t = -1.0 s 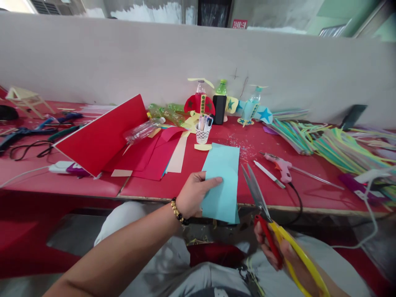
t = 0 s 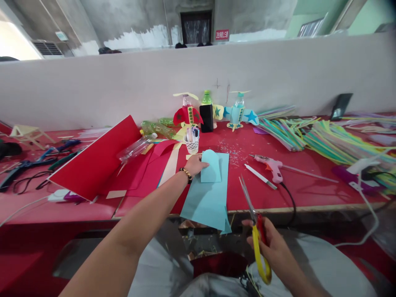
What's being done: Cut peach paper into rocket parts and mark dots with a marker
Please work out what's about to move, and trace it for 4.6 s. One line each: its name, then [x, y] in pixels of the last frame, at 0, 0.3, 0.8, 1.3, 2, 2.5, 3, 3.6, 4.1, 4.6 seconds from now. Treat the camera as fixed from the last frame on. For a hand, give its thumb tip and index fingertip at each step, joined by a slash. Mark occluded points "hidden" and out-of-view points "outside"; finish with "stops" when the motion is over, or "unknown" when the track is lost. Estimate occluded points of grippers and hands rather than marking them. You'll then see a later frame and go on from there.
scissors with red and yellow handles: [255, 221] [245, 225] [248, 230] [256, 235] [267, 242] [259, 238] [253, 233] [221, 200] [227, 196] [236, 193]
small arch-shaped blue paper cutout: [210, 167] [210, 167] [210, 170] [209, 172] [217, 159] [222, 146] [218, 147] stops
light blue paper sheet: [209, 190] [209, 190] [209, 190] [208, 191] [219, 171] [223, 155] [219, 156] stops
large peach paper sheet: [170, 167] [170, 167] [170, 167] [170, 167] [170, 167] [170, 167] [170, 167] [170, 167] [169, 172] [172, 184]
left hand: [211, 166]/[209, 162] [211, 167]/[210, 161] [210, 169]/[211, 162] [208, 175]/[205, 155] [229, 189]/[222, 170] [230, 169]/[225, 154] [204, 195]/[205, 198] [167, 196]/[168, 186] [169, 201]/[168, 188] [165, 218]/[170, 204]
right hand: [245, 238]/[249, 223] [229, 237]/[238, 219] [231, 234]/[240, 229] unknown

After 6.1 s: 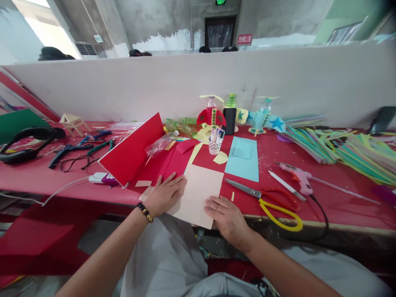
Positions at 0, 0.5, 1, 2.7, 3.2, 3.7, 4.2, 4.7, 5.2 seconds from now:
scissors with red and yellow handles: [264, 199] [264, 199] [264, 199] [264, 199] [264, 199] [264, 199] [264, 199] [264, 202] [323, 197]
large peach paper sheet: [192, 196] [196, 199] [207, 186] [287, 261] [279, 253] [268, 243] [210, 219] [203, 214] [194, 207]
rounded yellow paper cutout: [220, 158] [220, 158] [220, 158] [209, 171] [175, 143] [171, 152] stops
rounded yellow paper cutout: hidden hidden [201, 197] [204, 181] [190, 171] [177, 162] stops
left hand: [181, 190]/[187, 181] [181, 191]/[187, 181] [146, 173]/[150, 166] [206, 177]/[210, 174] [179, 150]/[180, 144] [234, 221]/[233, 204] [188, 206]/[188, 204] [182, 207]/[181, 204] [178, 206]/[176, 203]
right hand: [212, 215]/[203, 210] [230, 218]/[220, 218] [241, 200]/[240, 196] [322, 250]/[327, 244] unknown

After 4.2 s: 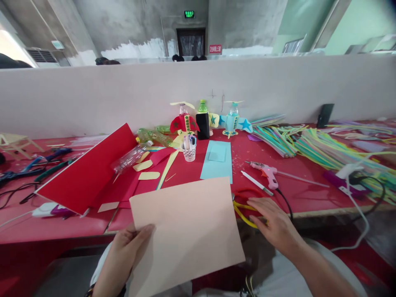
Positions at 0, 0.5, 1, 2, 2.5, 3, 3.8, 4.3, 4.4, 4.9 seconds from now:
scissors with red and yellow handles: [240, 203] [238, 204] [285, 191] [294, 187] [286, 180] stops
large peach paper sheet: [186, 233] [177, 230] [168, 223] [169, 217] [186, 208] [187, 202] [189, 196] [189, 192] stops
left hand: [156, 226]/[159, 223] [148, 229]/[150, 225] [145, 229]/[145, 225] [150, 235]/[149, 231] [176, 241]/[175, 234] [185, 237]/[194, 237] [166, 226]/[170, 221] [166, 222]/[168, 221] [166, 219]/[167, 219] [168, 212]/[163, 214]
right hand: [255, 213]/[247, 202] [255, 214]/[242, 198] [300, 208]/[299, 193] [306, 198]/[304, 190] [268, 204]/[265, 191] [223, 222]/[213, 221] [222, 212]/[217, 213] [219, 210]/[218, 211] [219, 207]/[219, 209] [218, 204]/[224, 210]

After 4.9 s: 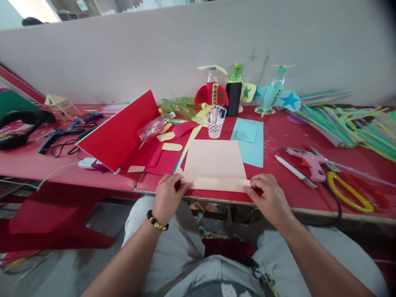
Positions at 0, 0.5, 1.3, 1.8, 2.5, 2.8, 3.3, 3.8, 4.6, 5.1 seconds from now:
left hand: [190, 183]/[185, 184] [192, 183]/[186, 186] [190, 183]/[184, 187] [190, 182]/[183, 177] [190, 182]/[185, 176] [190, 182]/[185, 175] [189, 181]/[185, 176] [189, 181]/[185, 176] [209, 194]/[222, 184] [223, 205]/[232, 190]

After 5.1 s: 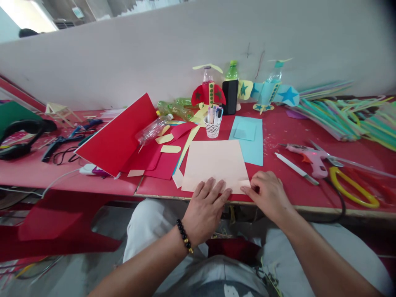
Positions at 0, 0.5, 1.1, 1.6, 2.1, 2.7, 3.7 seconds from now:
left hand: [223, 205]/[232, 191] [223, 206]/[232, 191] [222, 208]/[227, 192] [198, 202]/[206, 187] [187, 203]/[191, 188] [185, 206]/[188, 190] [202, 197]/[201, 184]
right hand: [243, 185]/[255, 193] [243, 191]/[242, 180] [222, 212]/[222, 187] [224, 208]/[222, 187] [248, 207]/[247, 188] [250, 208]/[247, 188] [247, 200]/[249, 178]

